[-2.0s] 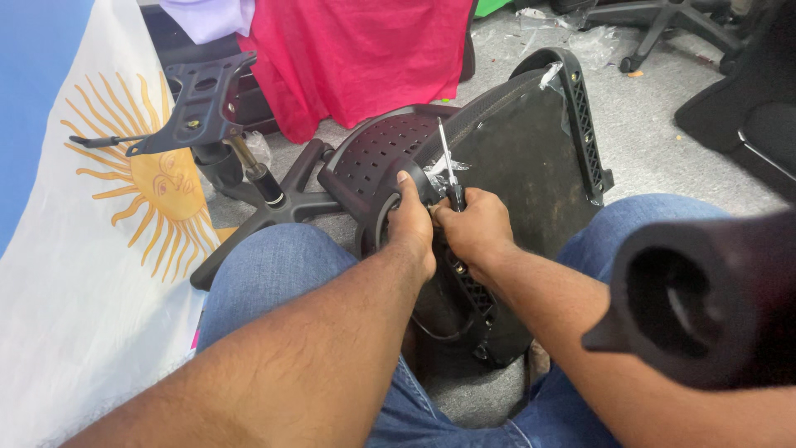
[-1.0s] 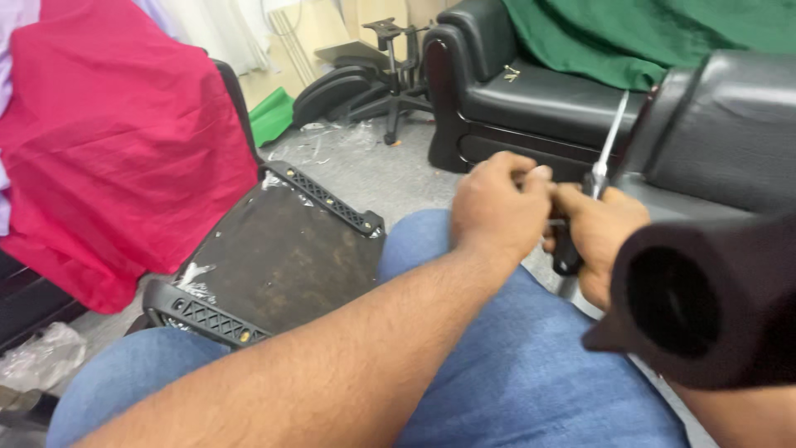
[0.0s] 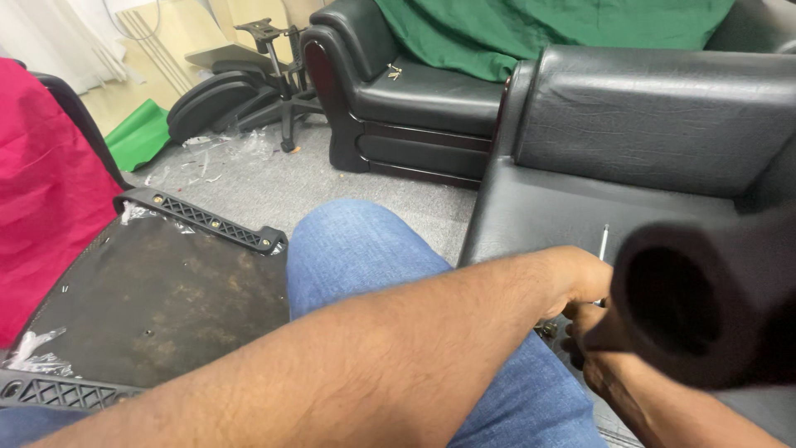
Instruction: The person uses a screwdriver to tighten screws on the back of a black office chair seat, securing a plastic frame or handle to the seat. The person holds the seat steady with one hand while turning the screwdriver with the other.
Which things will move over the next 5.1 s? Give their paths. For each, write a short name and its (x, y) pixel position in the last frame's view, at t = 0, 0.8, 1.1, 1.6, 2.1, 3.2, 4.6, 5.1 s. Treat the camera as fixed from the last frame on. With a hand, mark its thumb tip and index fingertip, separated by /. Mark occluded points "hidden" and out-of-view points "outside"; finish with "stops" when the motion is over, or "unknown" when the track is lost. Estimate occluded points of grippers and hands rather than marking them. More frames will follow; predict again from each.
black-handled screwdriver: (601, 274) (451, 248) (325, 179) (189, 227) hidden outside (137, 328) (174, 304)
black office chair seat with armrests: (155, 311) (155, 311) (155, 311) (94, 343) (118, 314) outside outside (46, 356)
left hand: (629, 260)/(605, 269) (386, 163)/(391, 161) (114, 272)/(135, 282) (53, 341)/(40, 389) (100, 331)/(32, 326) (76, 378)/outside (19, 305)/outside (130, 245)/(15, 256)
right hand: (573, 303)/(568, 314) (433, 263)/(452, 277) (311, 201)/(328, 204) (167, 243)/(178, 236) (177, 222)/(182, 218) outside (102, 339)/(114, 346) (145, 321)/(152, 323)

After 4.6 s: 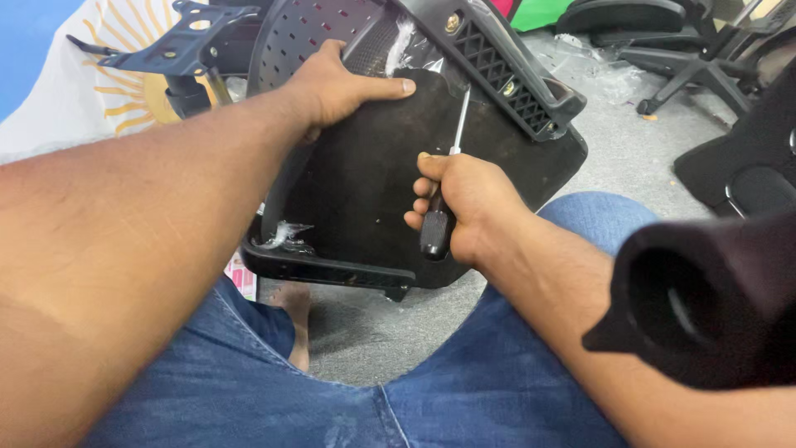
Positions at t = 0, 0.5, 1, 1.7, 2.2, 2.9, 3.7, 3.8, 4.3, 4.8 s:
black-handled screwdriver: (449, 172) (475, 173) (401, 251) (496, 136) (494, 169) (476, 211) (393, 213) (380, 213) (391, 203) (398, 176)
black office chair seat with armrests: (404, 156) (433, 153) (419, 149) (416, 166) (431, 180) (408, 170) (366, 181) (365, 183) (348, 163) (359, 170)
left hand: (410, 90)/(357, 56) (487, 94)/(406, 42) (469, 106)/(400, 56) (431, 144)/(383, 85) (502, 15)/(465, 28) (363, 98)/(348, 109) (325, 83)/(290, 73) (303, 77)/(317, 93) (313, 71)/(323, 88) (305, 71)/(318, 90)
right hand: (425, 160)/(425, 171) (449, 168)/(448, 173) (353, 256)/(371, 265) (484, 123)/(489, 101) (488, 149)/(471, 156) (476, 173)/(428, 199) (380, 175)/(374, 204) (380, 179)/(358, 203) (382, 171)/(354, 174) (365, 169)/(364, 163)

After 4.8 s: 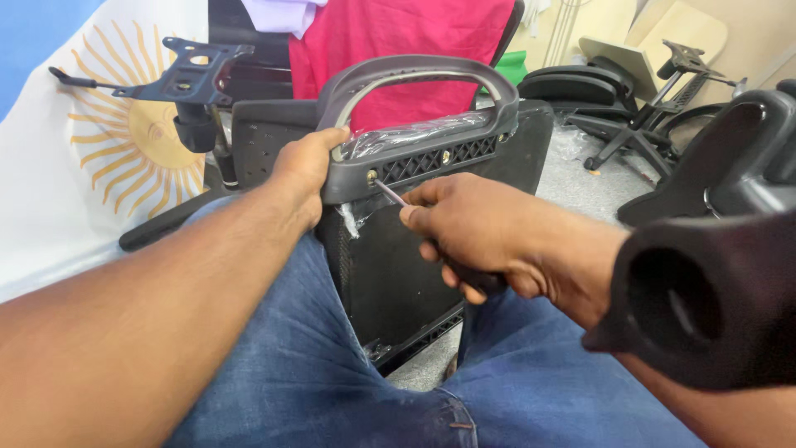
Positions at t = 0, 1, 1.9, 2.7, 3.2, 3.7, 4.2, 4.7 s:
black-handled screwdriver: (429, 227) (448, 204) (457, 262) (471, 254) (465, 252) (458, 234) (441, 233) (457, 245)
black office chair seat with armrests: (417, 224) (424, 230) (453, 219) (452, 226) (443, 221) (437, 220) stops
left hand: (345, 128)/(351, 144) (399, 126)/(392, 124) (405, 159)/(390, 142) (389, 213)/(397, 166) (395, 209)/(403, 192) (388, 204)/(396, 188) (385, 209)/(386, 162) (384, 210)/(376, 147)
right hand: (404, 219)/(398, 212) (439, 216)/(446, 221) (446, 241)/(425, 232) (474, 230)/(450, 263) (494, 206)/(454, 252) (478, 233)/(470, 249) (462, 234)/(446, 239) (475, 218)/(450, 231)

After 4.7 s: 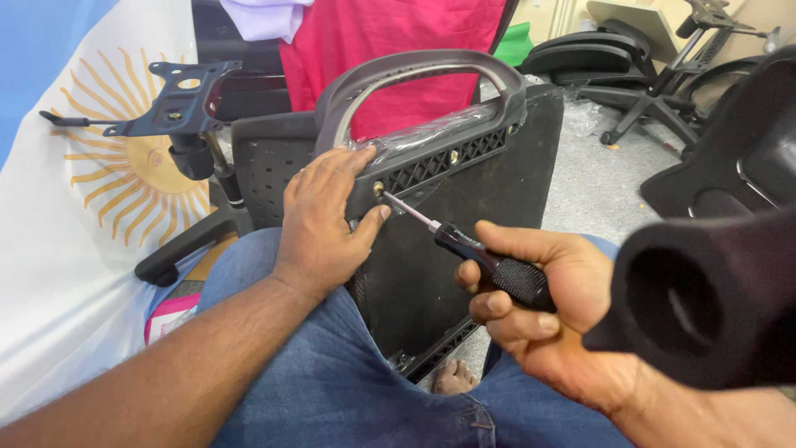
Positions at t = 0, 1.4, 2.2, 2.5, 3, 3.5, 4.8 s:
black-handled screwdriver: (463, 245) (449, 243) (467, 210) (439, 238) (467, 223) (462, 213) (459, 217)
left hand: (385, 214)/(369, 150) (384, 209)/(376, 152) (385, 193)/(362, 139) (387, 198)/(375, 148) (393, 202)/(386, 166) (386, 188)/(392, 173) (395, 190)/(397, 176)
right hand: (478, 217)/(454, 230) (438, 262)/(447, 239) (527, 187)/(474, 197) (441, 287)/(419, 220) (505, 189)/(467, 222) (531, 154)/(476, 198) (486, 210)/(463, 208)

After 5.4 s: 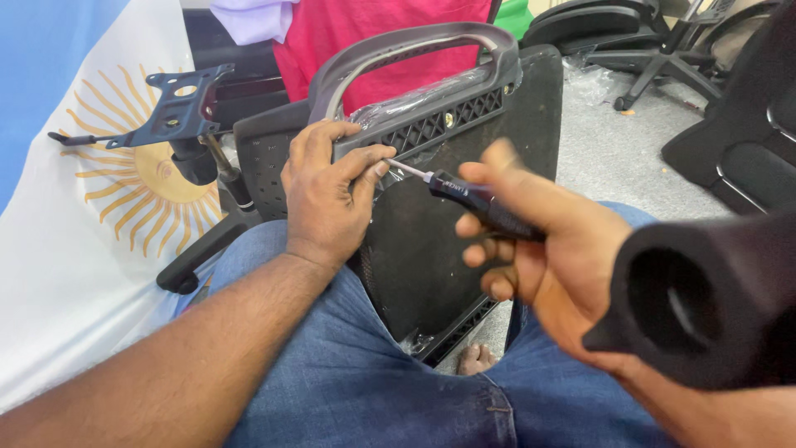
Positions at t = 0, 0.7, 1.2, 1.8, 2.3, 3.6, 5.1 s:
black-handled screwdriver: (458, 192) (470, 176) (451, 171) (454, 173) (457, 170) (453, 188) (458, 168)
right hand: (482, 173)/(460, 178) (542, 132)/(482, 168) (481, 158)/(461, 169) (468, 152)/(461, 164) (528, 121)/(479, 185) (467, 209)/(458, 171) (536, 130)/(479, 166)

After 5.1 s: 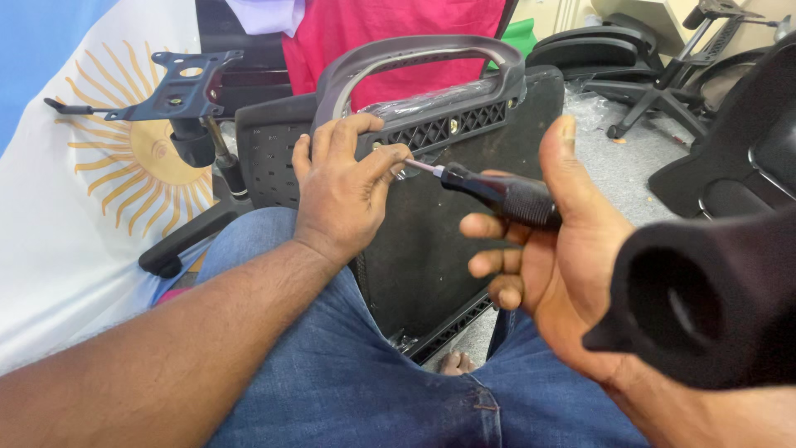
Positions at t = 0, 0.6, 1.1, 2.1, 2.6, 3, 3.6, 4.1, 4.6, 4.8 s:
black-handled screwdriver: (470, 183) (465, 188) (467, 193) (466, 184) (463, 186) (451, 206) (463, 199) (462, 197) (456, 194) (472, 199)
right hand: (547, 155)/(490, 184) (556, 154)/(481, 186) (505, 182)/(475, 198) (545, 153)/(476, 179) (484, 201)/(462, 182) (458, 243)/(460, 181) (496, 199)/(476, 187) (491, 209)/(473, 196) (493, 203)/(472, 198) (532, 150)/(468, 188)

